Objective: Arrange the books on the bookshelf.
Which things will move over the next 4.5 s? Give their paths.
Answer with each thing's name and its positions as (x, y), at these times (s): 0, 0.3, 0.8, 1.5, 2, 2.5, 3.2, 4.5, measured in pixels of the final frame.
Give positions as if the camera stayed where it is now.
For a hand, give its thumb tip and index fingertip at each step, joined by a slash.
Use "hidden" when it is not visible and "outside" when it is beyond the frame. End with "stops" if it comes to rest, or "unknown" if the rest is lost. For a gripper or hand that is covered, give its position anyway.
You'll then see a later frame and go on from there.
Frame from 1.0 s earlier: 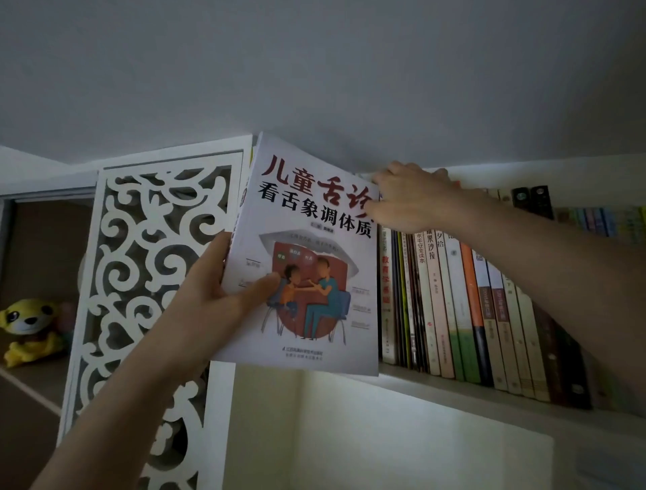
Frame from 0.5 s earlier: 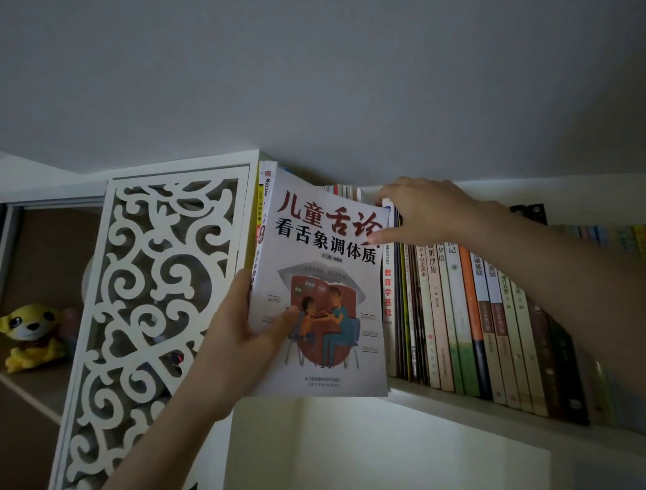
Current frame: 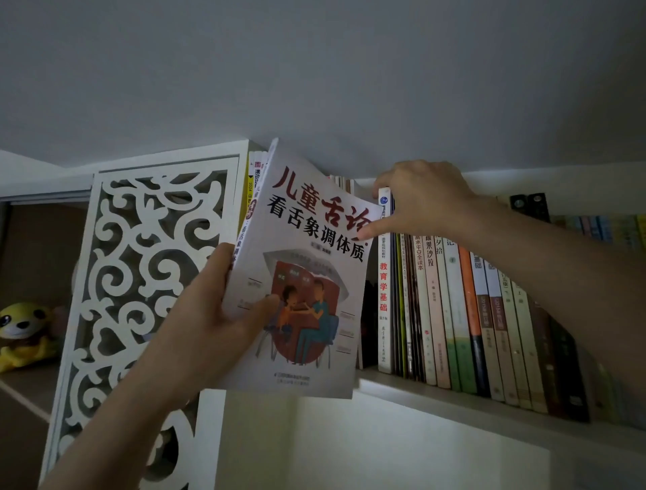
white children's tongue diagnosis book: (300, 278) (304, 285) (338, 248) (354, 275) (365, 277) stops
left hand: (279, 293)/(267, 262) (284, 301)/(266, 284) (334, 264)/(317, 241) (360, 339)/(356, 255) (385, 346)/(372, 255) (376, 347)/(369, 261) (351, 354)/(337, 271) (271, 336)/(233, 275)
right hand: (352, 238)/(379, 206) (351, 242)/(380, 199) (362, 249)/(373, 188) (372, 276)/(372, 192) (386, 287)/(369, 197) (396, 303)/(381, 181) (315, 296)/(321, 212) (251, 316)/(251, 226)

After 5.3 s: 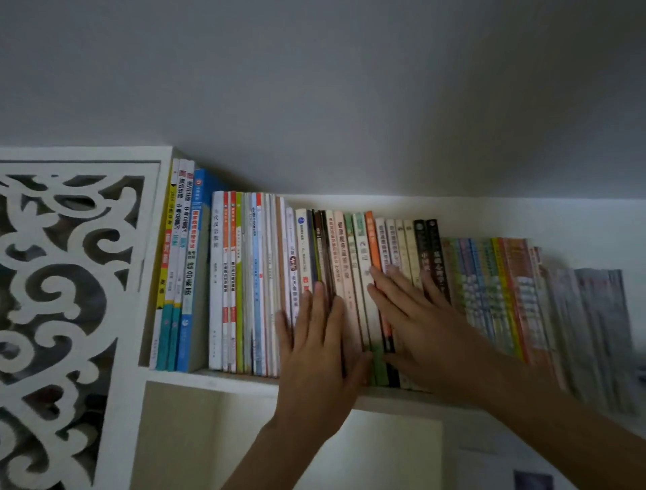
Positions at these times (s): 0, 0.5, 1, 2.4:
left hand: (365, 346)/(336, 299) (468, 359)/(420, 293) (500, 383)/(523, 315) (404, 360)/(389, 285)
right hand: (384, 357)/(370, 289) (559, 370)/(605, 286) (577, 389)/(568, 299) (458, 387)/(440, 301)

